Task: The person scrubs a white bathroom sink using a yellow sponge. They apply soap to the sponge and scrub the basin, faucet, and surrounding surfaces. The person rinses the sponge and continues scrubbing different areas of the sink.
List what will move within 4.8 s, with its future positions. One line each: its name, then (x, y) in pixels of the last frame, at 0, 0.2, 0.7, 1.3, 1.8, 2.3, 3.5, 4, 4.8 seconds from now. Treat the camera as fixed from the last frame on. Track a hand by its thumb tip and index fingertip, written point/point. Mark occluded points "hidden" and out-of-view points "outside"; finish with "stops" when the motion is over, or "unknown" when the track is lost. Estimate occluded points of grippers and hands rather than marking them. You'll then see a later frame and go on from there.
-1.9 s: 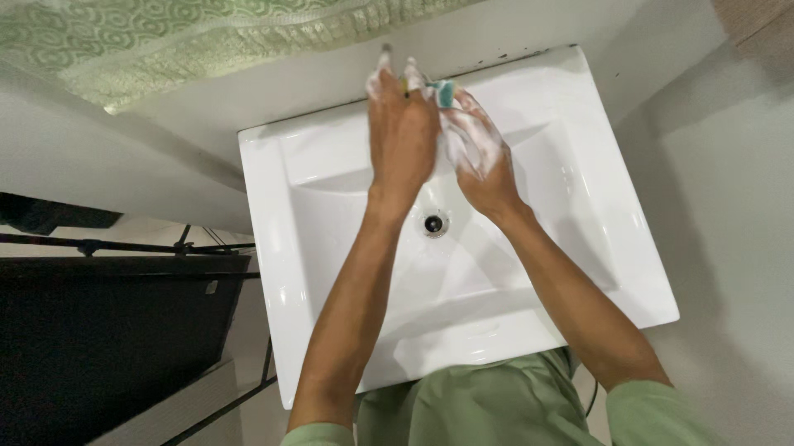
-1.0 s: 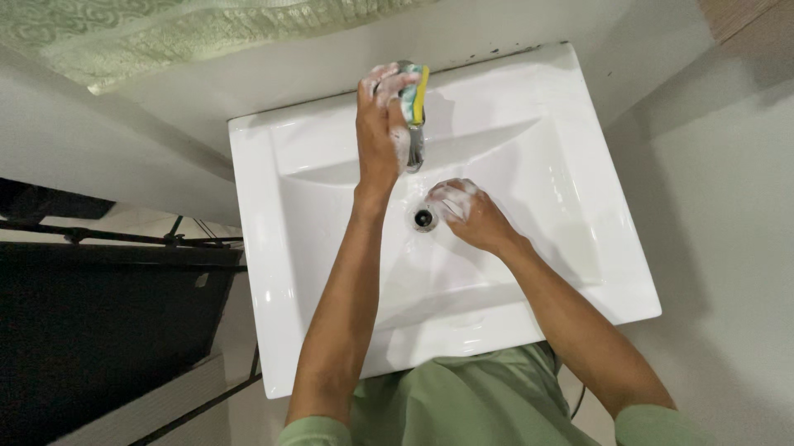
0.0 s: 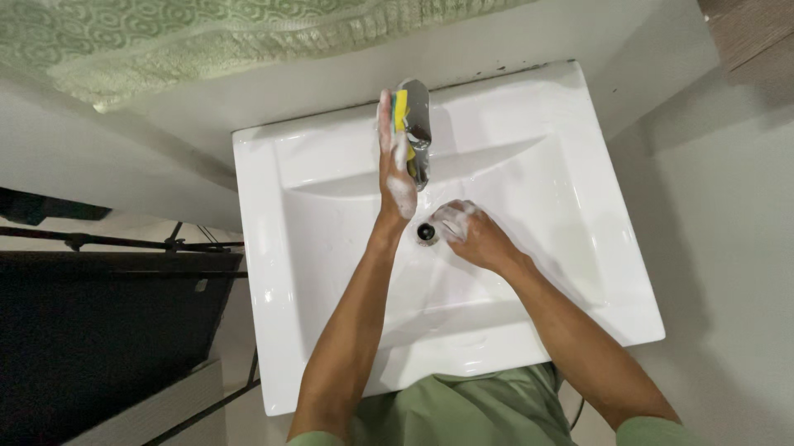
yellow and green sponge: (399, 111) (385, 101) (393, 136) (382, 128) (389, 133) (346, 186) (368, 131) (278, 162) (286, 144)
left hand: (396, 129)/(387, 94) (381, 104)/(391, 86) (382, 139)/(385, 110) (368, 131)/(379, 112) (371, 115)/(386, 119) (336, 186)/(335, 166) (398, 250)/(397, 250) stops
right hand: (449, 233)/(432, 219) (445, 229)/(434, 218) (446, 231)/(434, 218) (443, 232)/(432, 216) (443, 237)/(429, 223) (423, 235)/(407, 218) (381, 144)/(354, 132) (294, 176)/(267, 170) (306, 163)/(274, 150)

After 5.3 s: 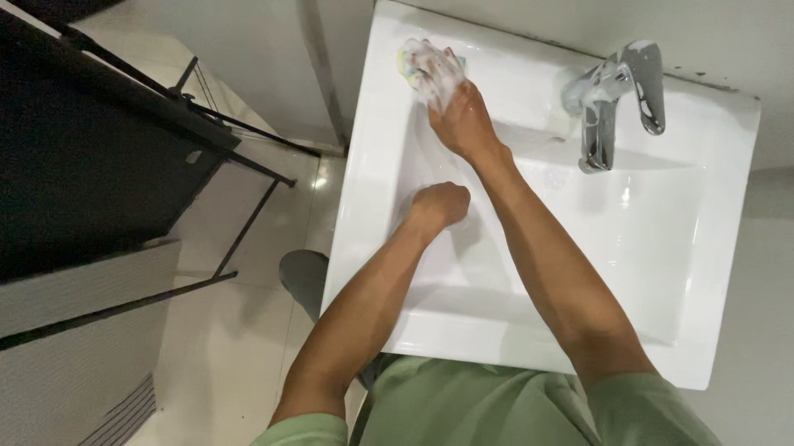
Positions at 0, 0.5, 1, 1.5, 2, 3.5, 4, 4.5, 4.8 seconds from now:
yellow and green sponge: (422, 64) (415, 79) (449, 92) (438, 88) (382, 104) (472, 98) (480, 102) stops
left hand: (452, 205)/(452, 209) (446, 205)/(445, 208) (456, 217)/(449, 214) (455, 217)/(457, 217) (461, 216)/(458, 209) (464, 168)/(460, 164) (452, 155)/(453, 120) (471, 139)/(473, 103) (459, 123)/(453, 120)
right hand: (428, 88)/(417, 61) (426, 100)/(411, 72) (458, 112)/(443, 90) (448, 112)/(432, 89) (420, 115)/(390, 94) (479, 121)/(471, 95) (486, 118)/(478, 94) (492, 125)/(491, 106) (496, 131)/(486, 111)

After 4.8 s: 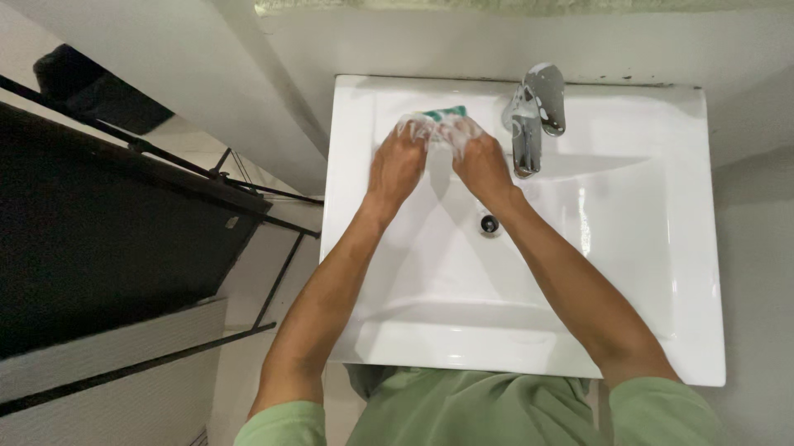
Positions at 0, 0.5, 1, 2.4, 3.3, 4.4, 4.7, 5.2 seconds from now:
yellow and green sponge: (440, 119) (436, 122) (434, 120) (407, 116) (401, 102) (368, 120) (361, 136) (358, 146)
left hand: (421, 139)/(418, 138) (408, 147)/(411, 144) (405, 143)/(410, 138) (376, 142)/(379, 141) (376, 124)/(380, 121) (345, 139)/(348, 133) (342, 159)/(346, 153) (341, 165)/(346, 163)
right hand: (455, 140)/(443, 126) (450, 146)/(436, 131) (444, 147)/(435, 130) (422, 150)/(410, 133) (420, 132)/(412, 125) (387, 142)/(374, 126) (383, 163)/(371, 152) (377, 174)/(365, 163)

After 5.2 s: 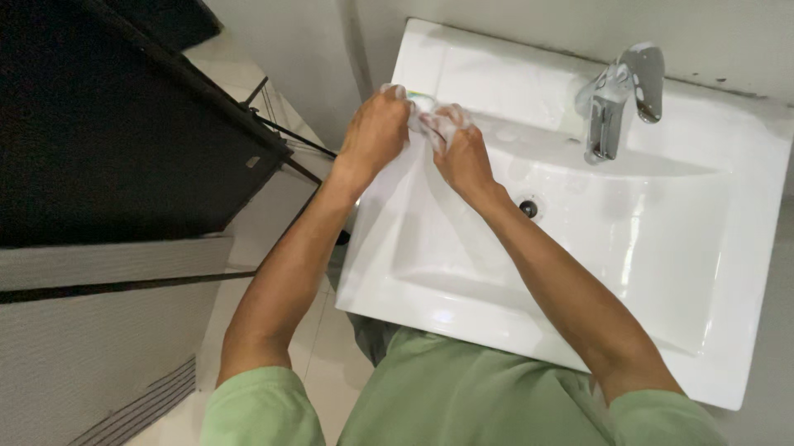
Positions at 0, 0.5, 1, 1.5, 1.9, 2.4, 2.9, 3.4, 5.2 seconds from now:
yellow and green sponge: (419, 104) (418, 109) (423, 140) (415, 186) (446, 176) (442, 208) (443, 175) (428, 197) (414, 293)
left hand: (397, 121)/(403, 119) (399, 125)/(404, 122) (402, 160)/(405, 153) (413, 210)/(412, 203) (426, 181)/(426, 180) (414, 224)/(415, 220) (420, 200)/(428, 192) (437, 142)/(432, 138) (432, 130)/(425, 143)
right hand: (431, 138)/(422, 124) (432, 146)/(423, 126) (431, 166)/(426, 149) (428, 222)/(424, 194) (438, 198)/(433, 184) (431, 230)/(433, 213) (441, 203)/(443, 178) (440, 213)/(431, 196) (443, 306)/(418, 294)

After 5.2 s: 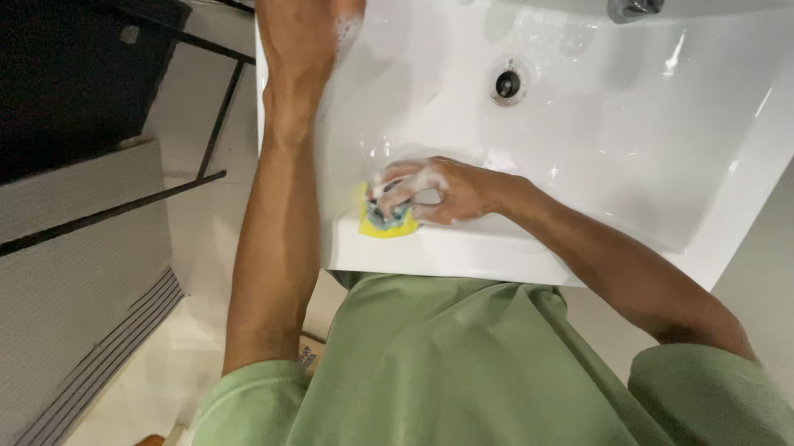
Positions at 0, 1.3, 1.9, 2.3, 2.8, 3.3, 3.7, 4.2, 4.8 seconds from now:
yellow and green sponge: (387, 212) (452, 223) (435, 214) (477, 209) (562, 184) (512, 162) (516, 162) (609, 161) (602, 161)
left hand: outside/(346, 1) outside outside outside outside (437, 5)/outside (490, 79)/(498, 69) (455, 77)/(446, 67) (459, 84)/(436, 85)
right hand: (424, 220)/(392, 213) (440, 227)/(437, 210) (431, 219)/(430, 199) (460, 211)/(467, 202) (539, 196)/(547, 180) (502, 184)/(507, 159) (511, 169)/(517, 166) (588, 171)/(594, 154) (616, 183)/(588, 164)

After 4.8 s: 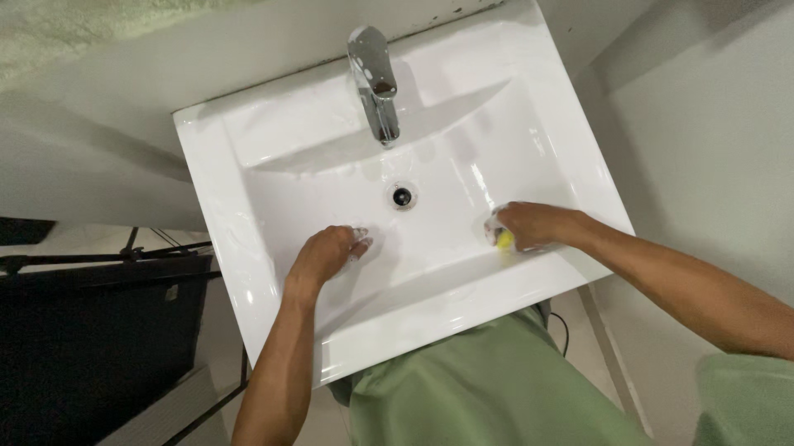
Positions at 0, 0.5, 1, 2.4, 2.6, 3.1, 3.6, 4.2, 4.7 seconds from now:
yellow and green sponge: (504, 235) (462, 224) (428, 214) (409, 206) (432, 183) (412, 172) (424, 193) (404, 200) (372, 225)
left hand: (365, 243)/(354, 249) (364, 241)/(354, 247) (367, 243)/(356, 250) (370, 242)/(362, 241) (371, 242)/(365, 236) (366, 240)/(364, 229) (366, 241)/(365, 229) (366, 238)/(362, 226) (343, 231)/(344, 218)
right hand: (523, 245)/(498, 242) (472, 235)/(453, 216) (449, 213)/(424, 213) (427, 208)/(404, 200) (436, 188)/(425, 181) (413, 178)/(406, 167) (439, 206)/(424, 195) (437, 209)/(407, 206) (405, 230)/(375, 231)

